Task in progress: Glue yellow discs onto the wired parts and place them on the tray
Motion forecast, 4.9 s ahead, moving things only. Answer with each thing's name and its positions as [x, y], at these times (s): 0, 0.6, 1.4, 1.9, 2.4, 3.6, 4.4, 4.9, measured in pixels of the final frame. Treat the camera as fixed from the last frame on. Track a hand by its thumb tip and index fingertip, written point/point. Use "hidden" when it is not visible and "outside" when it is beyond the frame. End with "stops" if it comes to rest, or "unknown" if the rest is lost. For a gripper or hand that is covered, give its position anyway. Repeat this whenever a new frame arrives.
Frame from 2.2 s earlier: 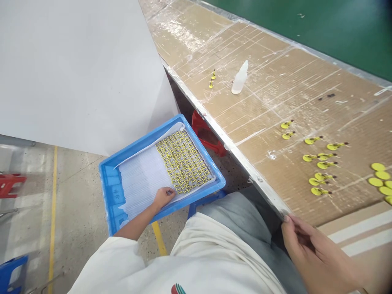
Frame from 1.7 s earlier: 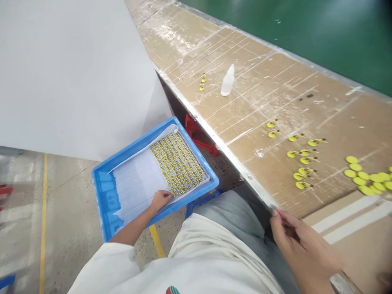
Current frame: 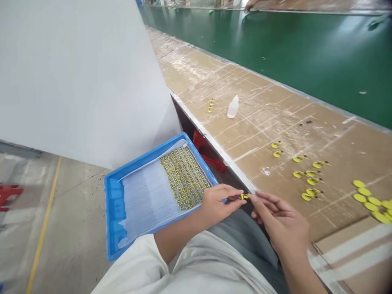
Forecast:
yellow disc with wired part: [244, 197] [152, 167] [156, 162] hidden hidden hidden hidden hidden
yellow disc with wired part: [307, 197] [307, 197] [307, 197] [307, 197] [312, 190] [152, 174] [157, 166] [158, 164]
left hand: [246, 204]/[244, 194] [152, 166]/[151, 166] [155, 161]/[153, 161] [170, 167]/[167, 162] [279, 205]/[295, 200] [153, 172]/[152, 173] [156, 165]/[154, 165] [156, 163]/[154, 163]

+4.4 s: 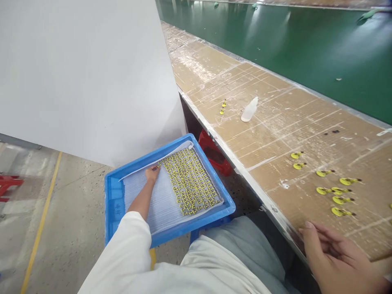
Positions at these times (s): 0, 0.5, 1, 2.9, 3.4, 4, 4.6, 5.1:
yellow disc with wired part: [339, 212] [339, 212] [339, 212] [159, 169] [161, 168] hidden hidden hidden
yellow disc with wired part: [339, 200] [339, 200] [339, 200] [339, 200] [339, 200] [339, 200] [339, 201] [294, 226]
left hand: [159, 166]/[156, 165] [159, 164]/[157, 163] [165, 170]/[161, 165] [159, 168]/[157, 167] [160, 167]/[158, 166] [159, 168]/[157, 167] [221, 185]/[225, 178] [291, 237]/[297, 223]

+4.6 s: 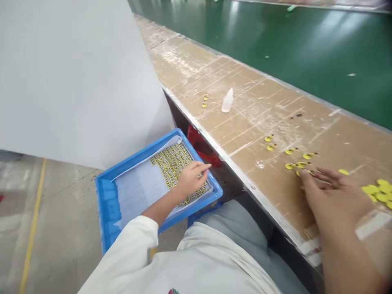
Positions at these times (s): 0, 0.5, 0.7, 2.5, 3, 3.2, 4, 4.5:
yellow disc with wired part: [301, 172] [265, 196] [253, 197] hidden hidden hidden hidden hidden
yellow disc with wired part: [290, 166] [290, 166] [290, 166] [291, 163] [266, 182] [229, 188] [155, 172] [156, 170]
yellow disc with wired part: [301, 165] [301, 165] [301, 165] hidden hidden [236, 189] [209, 203] [213, 205]
left hand: [206, 171]/[210, 165] [261, 205]/[266, 193] [254, 205]/[257, 196] [181, 166]/[178, 161] [270, 194]/[267, 179] [233, 197]/[230, 187] [153, 171]/[152, 170] [154, 168]/[153, 168]
right hand: [301, 173]/[315, 168] [268, 198]/[275, 195] [256, 197]/[262, 193] [294, 164]/[294, 164] [270, 182]/[263, 180] [231, 191]/[230, 187] [206, 200]/[210, 194] [211, 202]/[217, 195]

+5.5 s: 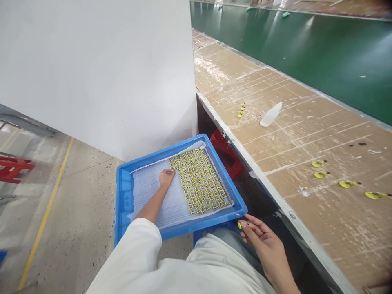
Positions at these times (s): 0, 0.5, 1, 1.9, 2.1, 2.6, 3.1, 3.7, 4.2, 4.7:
yellow disc with wired part: [240, 225] [240, 226] [240, 226] [222, 215] [221, 216] [182, 182] [172, 172] hidden hidden hidden
left hand: [173, 171]/[170, 169] [172, 170]/[170, 169] [173, 170]/[171, 168] [222, 223]/[224, 211] [220, 222]/[222, 212] [185, 184]/[184, 181] [173, 173]/[172, 171] [174, 172]/[171, 171] [193, 172]/[190, 165] [264, 203]/[272, 197]
right hand: [242, 224]/[245, 216] [243, 223]/[245, 216] [243, 223]/[245, 216] [226, 214]/[229, 209] [224, 214]/[227, 208] [241, 215]/[240, 210] [253, 224]/[253, 218] [259, 225]/[258, 219] [384, 206]/outside [387, 197]/[386, 194]

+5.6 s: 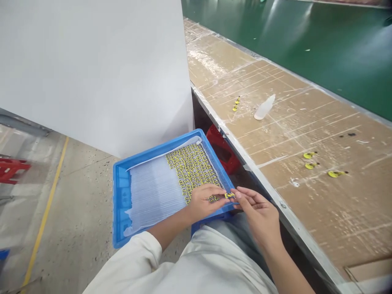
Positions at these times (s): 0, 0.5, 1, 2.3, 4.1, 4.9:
yellow disc with wired part: [229, 195] [171, 173] [173, 170] hidden hidden hidden
yellow disc with wired part: [334, 174] [334, 174] [334, 174] hidden [326, 202] [335, 203]
yellow disc with wired part: [311, 166] [311, 166] [311, 166] [269, 187] [171, 172] [172, 175]
left hand: [229, 202]/[226, 194] [171, 172]/[170, 171] [171, 171]/[170, 170] [231, 202]/[231, 189] [171, 170]/[169, 169] [173, 173]/[170, 171]

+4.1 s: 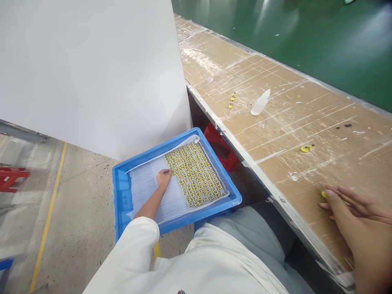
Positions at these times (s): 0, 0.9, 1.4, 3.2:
yellow disc with wired part: [325, 194] [334, 196] hidden [180, 173]
left hand: [170, 170]/[168, 169] [172, 173]/[170, 172] [173, 172]/[170, 170] [181, 175]/[178, 173]

